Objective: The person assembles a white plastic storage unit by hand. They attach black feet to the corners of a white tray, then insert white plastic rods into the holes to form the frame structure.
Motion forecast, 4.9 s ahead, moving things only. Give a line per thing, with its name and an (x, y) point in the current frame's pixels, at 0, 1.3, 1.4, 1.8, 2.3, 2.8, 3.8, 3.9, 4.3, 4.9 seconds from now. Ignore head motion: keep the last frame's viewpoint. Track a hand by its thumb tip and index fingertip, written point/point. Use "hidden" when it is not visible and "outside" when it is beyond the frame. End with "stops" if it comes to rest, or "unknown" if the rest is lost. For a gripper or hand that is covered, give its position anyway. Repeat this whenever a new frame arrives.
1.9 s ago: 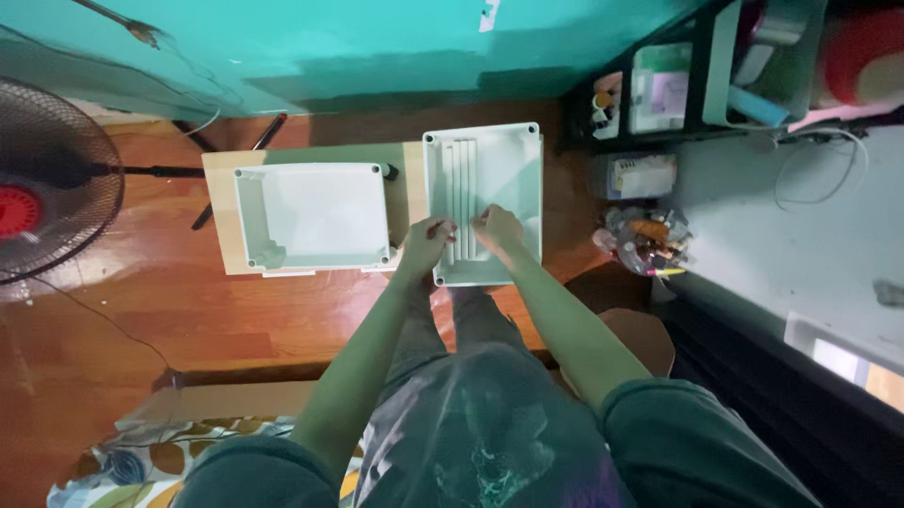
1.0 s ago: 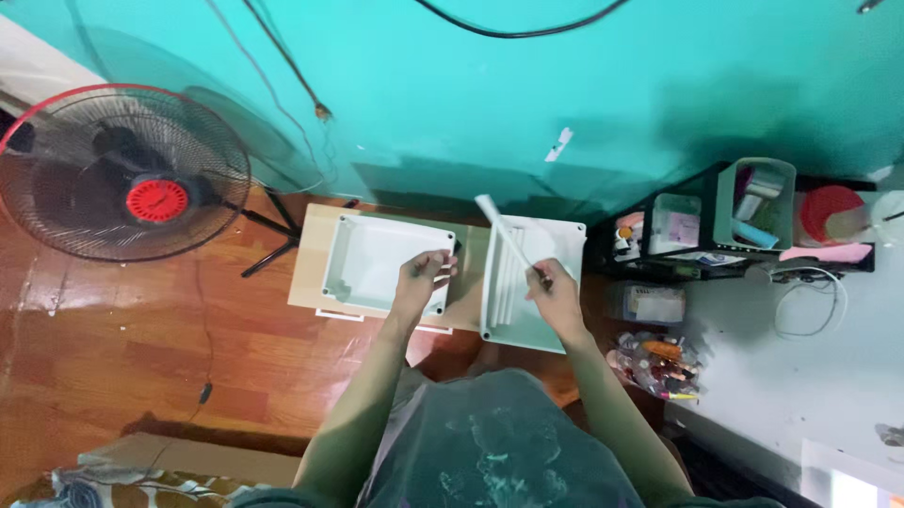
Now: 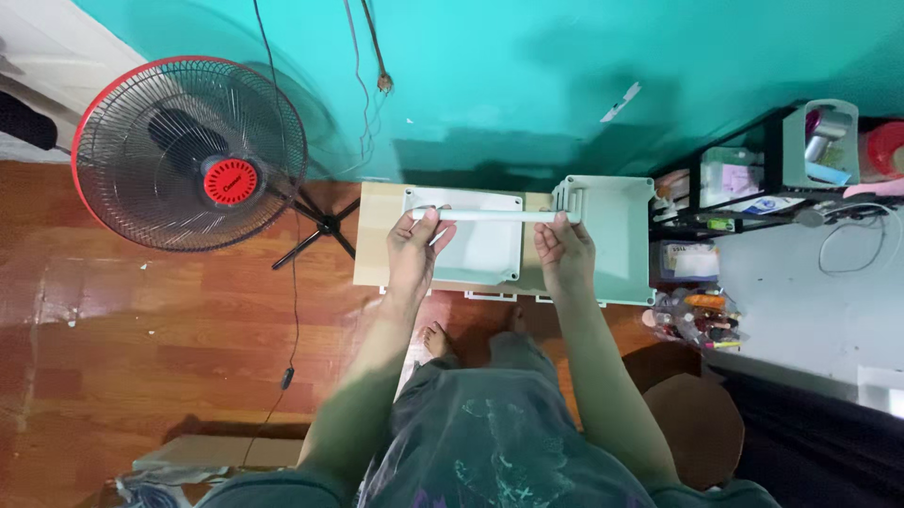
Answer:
white plastic rod: (494, 216) (488, 216) (490, 216) (521, 217) (572, 215) (592, 194) (581, 152) (582, 151) (582, 149) (579, 140)
left hand: (431, 212)/(434, 208) (424, 207)/(429, 213) (426, 207)/(430, 215) (452, 207)/(457, 204) (511, 192)/(512, 192) stops
right hand: (561, 213)/(559, 212) (547, 215)/(548, 226) (548, 215)/(550, 227) (579, 215)/(572, 222) (578, 207)/(571, 204) (584, 183)/(583, 187) (577, 144)/(574, 151) (590, 136)/(574, 155) (575, 136)/(575, 161) (571, 123)/(570, 140)

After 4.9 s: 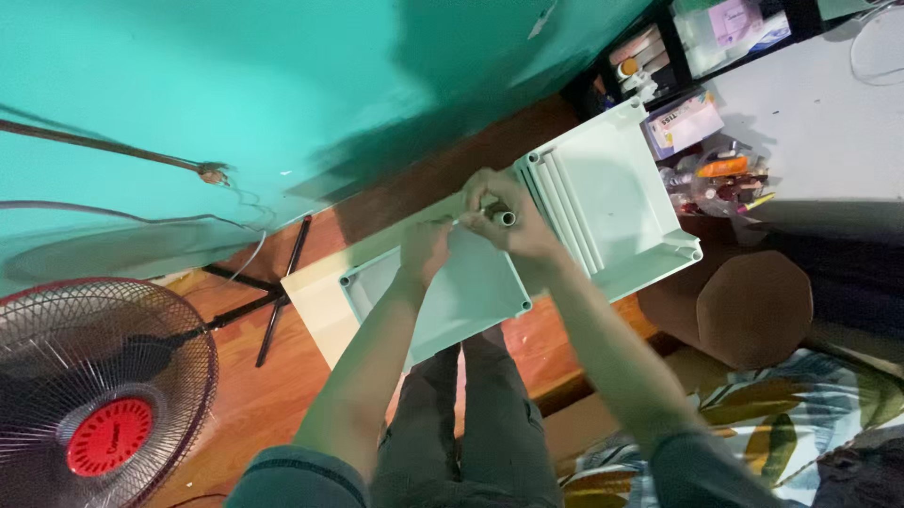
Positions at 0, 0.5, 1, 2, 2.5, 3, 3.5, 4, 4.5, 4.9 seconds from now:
right hand: (470, 212)/(482, 217) (486, 167)/(483, 197) (506, 171)/(494, 201) (475, 179)/(483, 205) (475, 212)/(493, 226) (475, 217)/(487, 229) (478, 211)/(490, 220) (473, 195)/(484, 206) (507, 174)/(495, 204) (485, 183)/(494, 210)

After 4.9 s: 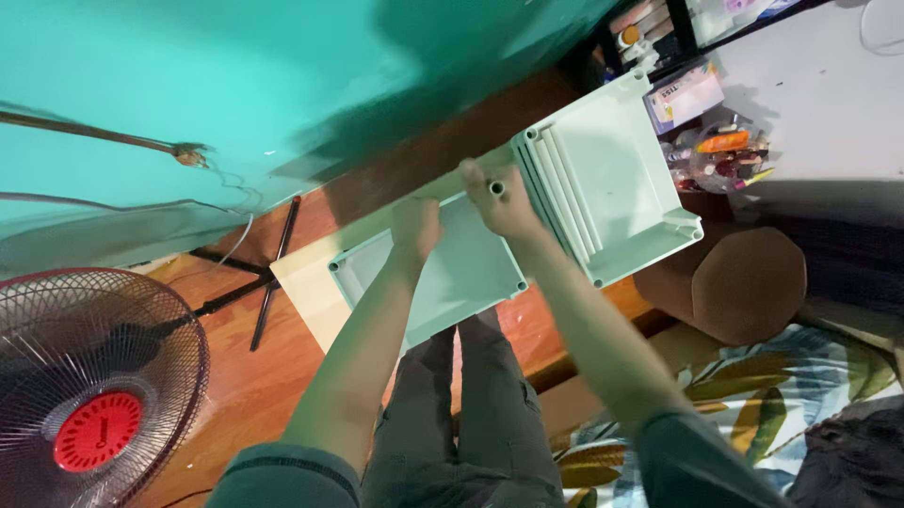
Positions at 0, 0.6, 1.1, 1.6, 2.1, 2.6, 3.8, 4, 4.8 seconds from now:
right hand: (467, 164)/(478, 192) (474, 168)/(482, 198) (460, 180)/(475, 201) (457, 202)/(479, 209) (456, 177)/(467, 191) (503, 153)/(485, 189) (495, 159)/(479, 199) (468, 198)/(478, 216) (487, 177)/(487, 200)

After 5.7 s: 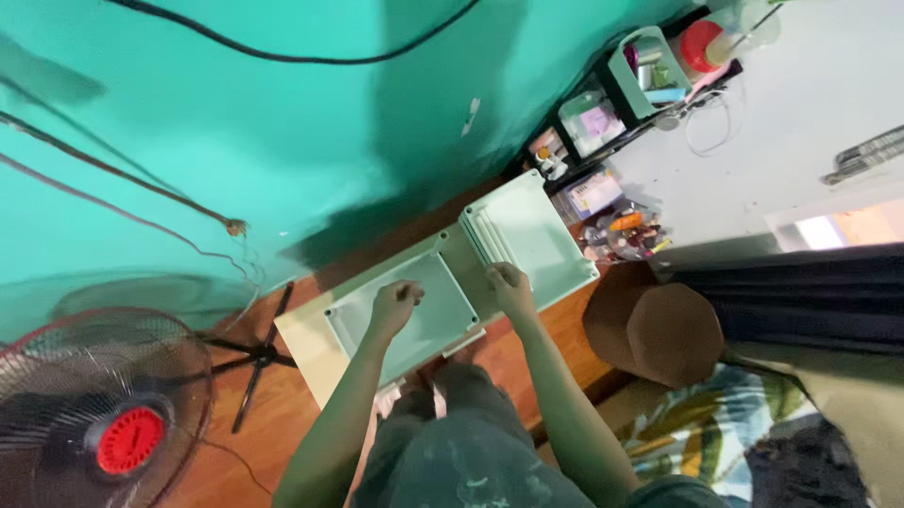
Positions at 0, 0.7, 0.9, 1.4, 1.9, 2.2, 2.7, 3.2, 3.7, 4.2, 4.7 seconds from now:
white plastic rod: (499, 243) (499, 243) (499, 243) (492, 258) (492, 251) (466, 295) (367, 367) (332, 413) (341, 403) (313, 371) (313, 320)
left hand: (418, 284)/(420, 283) (464, 291)/(469, 294) (481, 284)/(485, 288) (499, 274)/(503, 274) (488, 265)/(483, 261) (434, 307)/(436, 295) (298, 455)/(314, 429) outside/(265, 495) (263, 502)/(262, 485) (219, 467)/(239, 450) (251, 399)/(270, 388)
right hand: (490, 268)/(486, 269) (524, 280)/(520, 286) (519, 270)/(519, 274) (503, 264)/(513, 261) (527, 257)/(525, 255) (523, 295)/(516, 293) (409, 373)/(406, 368) (361, 418)/(363, 417) (356, 396)/(362, 398) (300, 365)/(305, 364) (262, 348)/(271, 347)

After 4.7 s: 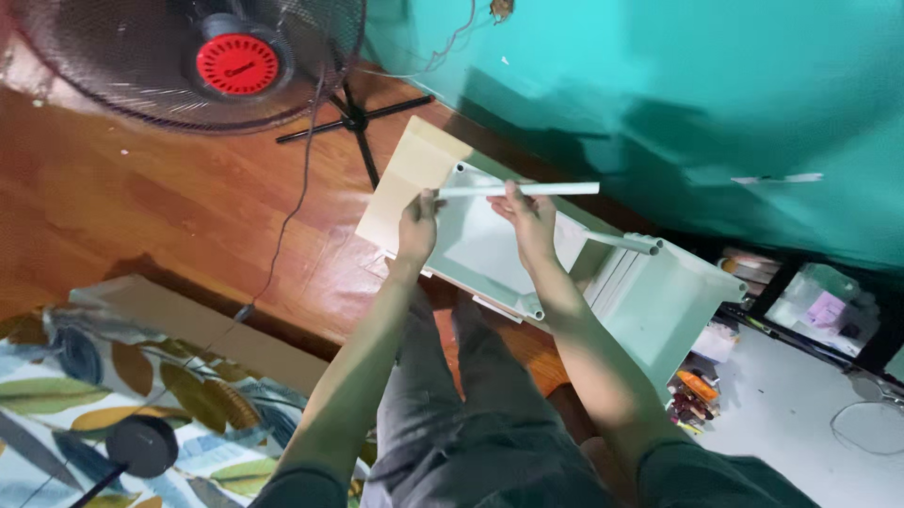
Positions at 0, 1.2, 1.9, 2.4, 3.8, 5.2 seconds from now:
white plastic rod: (516, 189) (463, 150) (455, 137) (457, 135) (459, 139) (460, 143)
left hand: (430, 193)/(439, 198) (445, 194)/(445, 174) (442, 193)/(443, 175) (444, 195)/(444, 171) (445, 197)/(445, 179) (445, 198)/(445, 182)
right hand: (511, 183)/(505, 185) (455, 156)/(458, 150) (476, 111)/(460, 150) (467, 107)/(464, 149) (462, 113)/(457, 153) (442, 126)/(447, 149)

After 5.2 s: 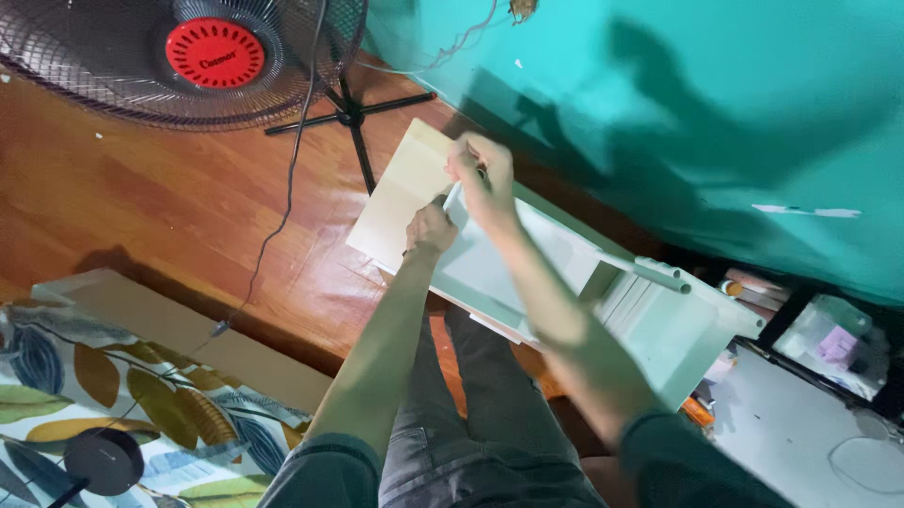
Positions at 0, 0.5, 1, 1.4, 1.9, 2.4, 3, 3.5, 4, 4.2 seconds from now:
white plastic rod: (477, 171) (482, 172) (481, 168) (472, 174) (473, 164) (477, 165) (484, 164) (481, 165) (462, 207) (462, 207)
left hand: (447, 214)/(447, 195) (447, 213)/(449, 190) (448, 213)/(447, 196) (447, 212)/(447, 196) (449, 214)/(448, 196) (450, 215)/(450, 186) (448, 214)/(451, 186) (452, 211)/(448, 188) (444, 234)/(428, 205) (435, 266)/(434, 256)
right hand: (456, 146)/(458, 173) (484, 138)/(471, 180) (486, 132)/(475, 174) (455, 152)/(472, 188) (466, 145)/(460, 178) (478, 138)/(472, 169) (495, 127)/(479, 173) (488, 139)/(476, 179) (524, 198)/(527, 178) (536, 271)/(528, 263)

